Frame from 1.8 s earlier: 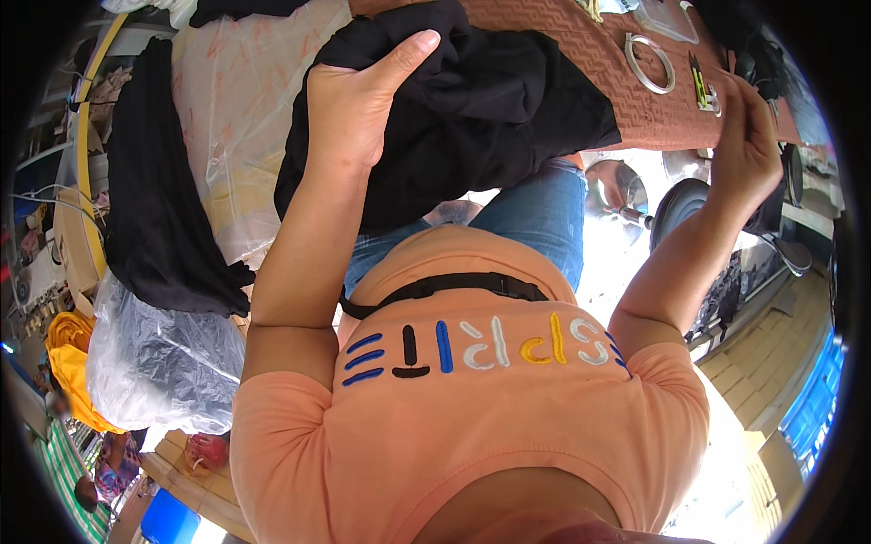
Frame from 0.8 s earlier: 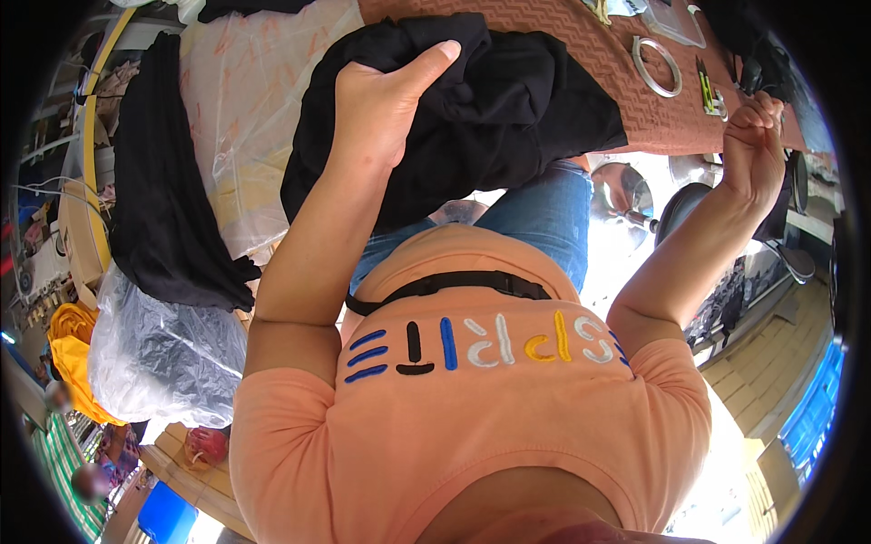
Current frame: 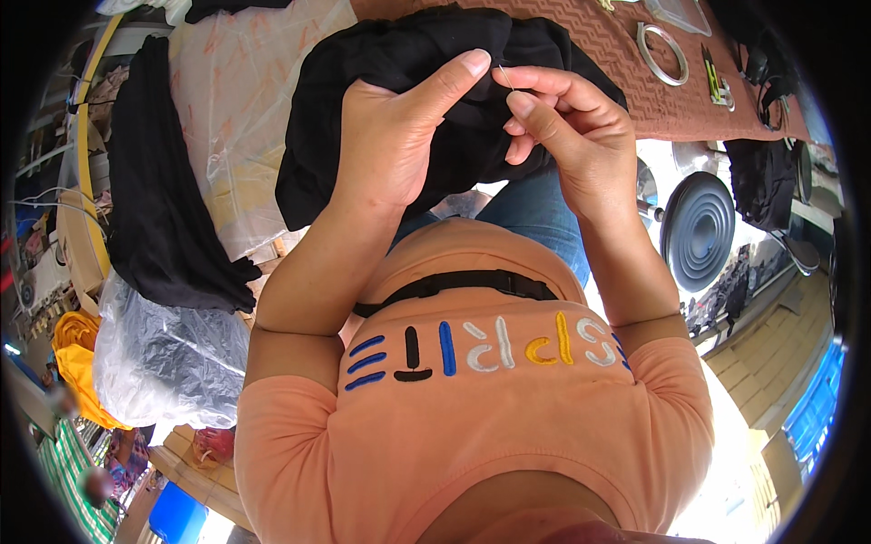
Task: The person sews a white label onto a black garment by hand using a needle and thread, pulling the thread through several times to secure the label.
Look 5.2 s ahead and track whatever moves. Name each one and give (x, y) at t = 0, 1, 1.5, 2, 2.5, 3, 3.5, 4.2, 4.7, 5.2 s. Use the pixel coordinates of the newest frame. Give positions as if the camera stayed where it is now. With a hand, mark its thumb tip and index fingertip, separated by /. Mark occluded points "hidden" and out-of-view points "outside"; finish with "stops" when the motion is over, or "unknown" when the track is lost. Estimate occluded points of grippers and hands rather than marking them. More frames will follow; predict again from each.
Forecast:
black garment: (460, 122) (464, 122) (462, 125) (470, 127) (466, 128) (468, 125) (474, 131) (475, 132) (461, 117) (471, 120)
sewing needle with thread: (504, 75) (508, 76) (505, 75) (508, 78) (503, 79) (511, 71) (516, 72) (513, 69) (487, 45) (484, 47)
left hand: (476, 65)/(475, 61) (479, 69)/(468, 81) (480, 70)/(478, 67) (486, 75)/(483, 79) (485, 74)/(487, 73) (488, 67)/(487, 52) (513, 79)/(503, 71) (505, 79)/(499, 55) (479, 32)/(468, 58) (475, 29)/(472, 30)
right hand: (516, 104)/(499, 78) (520, 104)/(503, 78) (519, 106)/(504, 81) (520, 108)/(511, 89) (513, 96)/(507, 84) (544, 82)/(551, 59) (550, 48)/(550, 35) (530, 41)/(539, 34) (537, 126)/(541, 114) (519, 119)/(539, 65)

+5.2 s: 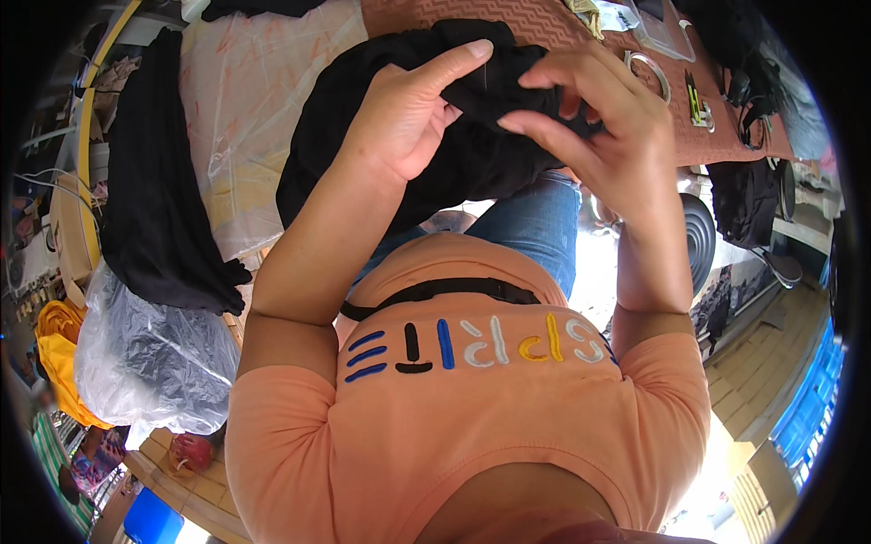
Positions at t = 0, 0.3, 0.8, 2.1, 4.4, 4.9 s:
black garment: (470, 136) (471, 141) (475, 142) (465, 127) (347, 203) (266, 60)
sewing needle with thread: (486, 71) (489, 79) (513, 70) hidden hidden hidden
left hand: (480, 54)/(476, 55) (483, 63)/(487, 59) (507, 86)/(505, 72) (491, 56)/(485, 62) unknown
right hand: (514, 135)/(534, 89) (495, 100)/(524, 69) (529, 65)/(524, 53) unknown

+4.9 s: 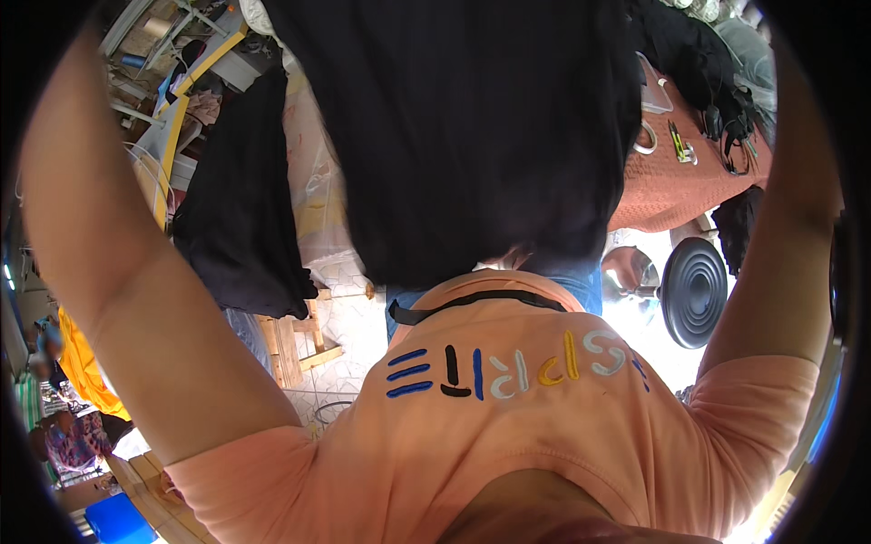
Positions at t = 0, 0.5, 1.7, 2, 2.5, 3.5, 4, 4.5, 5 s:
black garment: (420, 88) (384, 70) (479, 177) (479, 177) (479, 177) (479, 177) (479, 177) (479, 177) (488, 139)

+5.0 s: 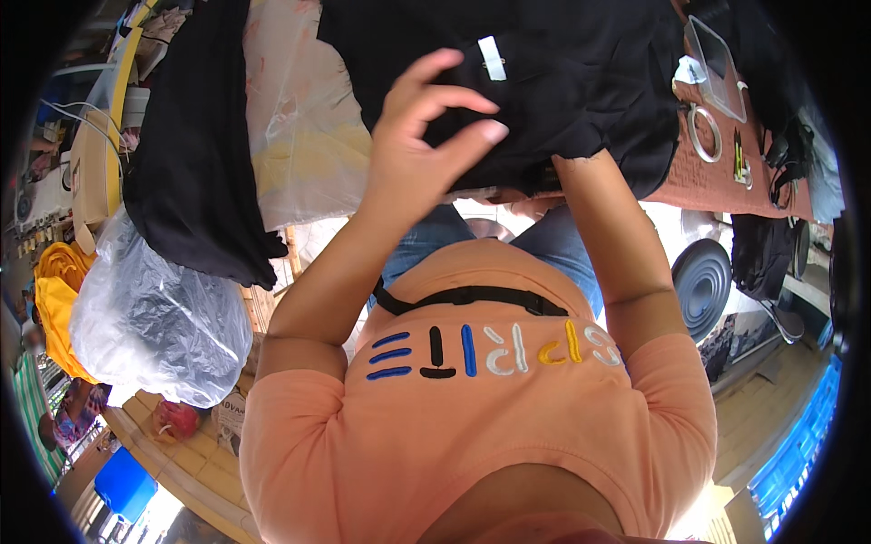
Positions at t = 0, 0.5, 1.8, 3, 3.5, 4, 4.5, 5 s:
black garment: (524, 84) (528, 74) (519, 64) (525, 93) (525, 94) (526, 106) stops
small white label: (493, 58) (493, 58) (479, 47) hidden (488, 78) (486, 83) (495, 86) (484, 81)
left hand: (489, 128)/(489, 113) (468, 94)/(464, 70) (466, 54)/(477, 28) unknown
right hand: (512, 74)/(510, 72) (508, 71)/(504, 67) (528, 83)/(525, 76) (530, 96)/(529, 89) (529, 100)/(528, 93) (551, 175)/(550, 166) (538, 64)/(536, 54) (732, 84)/(735, 67)

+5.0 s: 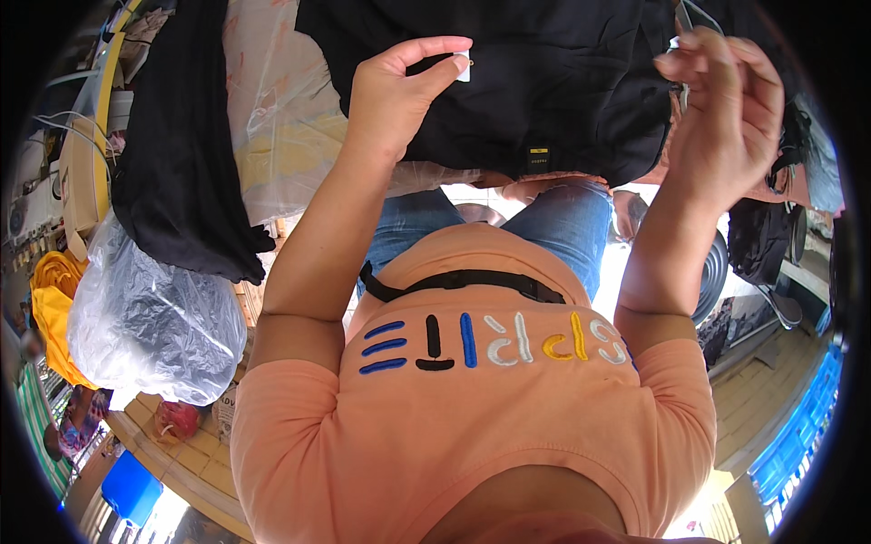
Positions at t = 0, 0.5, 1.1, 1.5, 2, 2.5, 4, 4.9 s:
sewing needle with thread: hidden hidden hidden (518, 78) (474, 77) (472, 79) hidden (489, 89)
small white label: (463, 65) (458, 68) (456, 69) (459, 83) (462, 83) (460, 84) (444, 58) (466, 87)
left hand: (465, 66)/(464, 48) (460, 68)/(459, 52) (458, 68)/(457, 53) (459, 81)/(459, 62) (460, 94)/(463, 67) (457, 68)/(460, 58) (448, 60)/(443, 42) (465, 89)/(469, 61)
right hand: (722, 60)/(724, 42) (789, 119)/(794, 112) (822, 189)/(821, 176) (538, 90)/(535, 69) (492, 85)/(479, 71) (488, 82)/(475, 73) (699, 332)/(718, 320) (517, 103)/(504, 85)

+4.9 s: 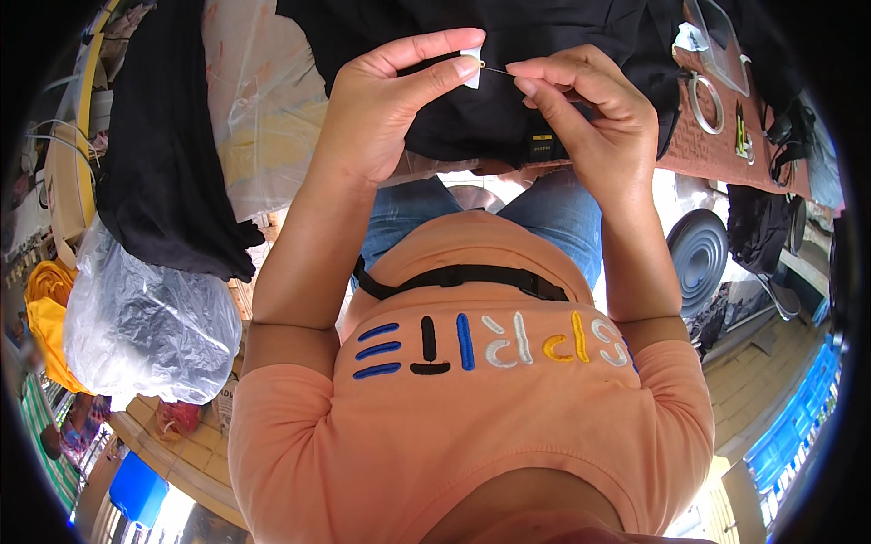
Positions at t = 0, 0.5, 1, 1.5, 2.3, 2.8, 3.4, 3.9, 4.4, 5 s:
sewing needle with thread: (497, 71) (499, 69) (500, 68) (498, 70) hidden hidden hidden hidden (496, 43) hidden
small white label: (471, 68) (474, 67) (476, 69) (479, 72) (461, 54) (457, 53) (454, 47) (463, 48) (470, 50) (458, 66)
right hand: (528, 87)/(514, 66) (533, 86)/(518, 64) (535, 87)/(518, 67) (526, 82)/(516, 61) outside unknown

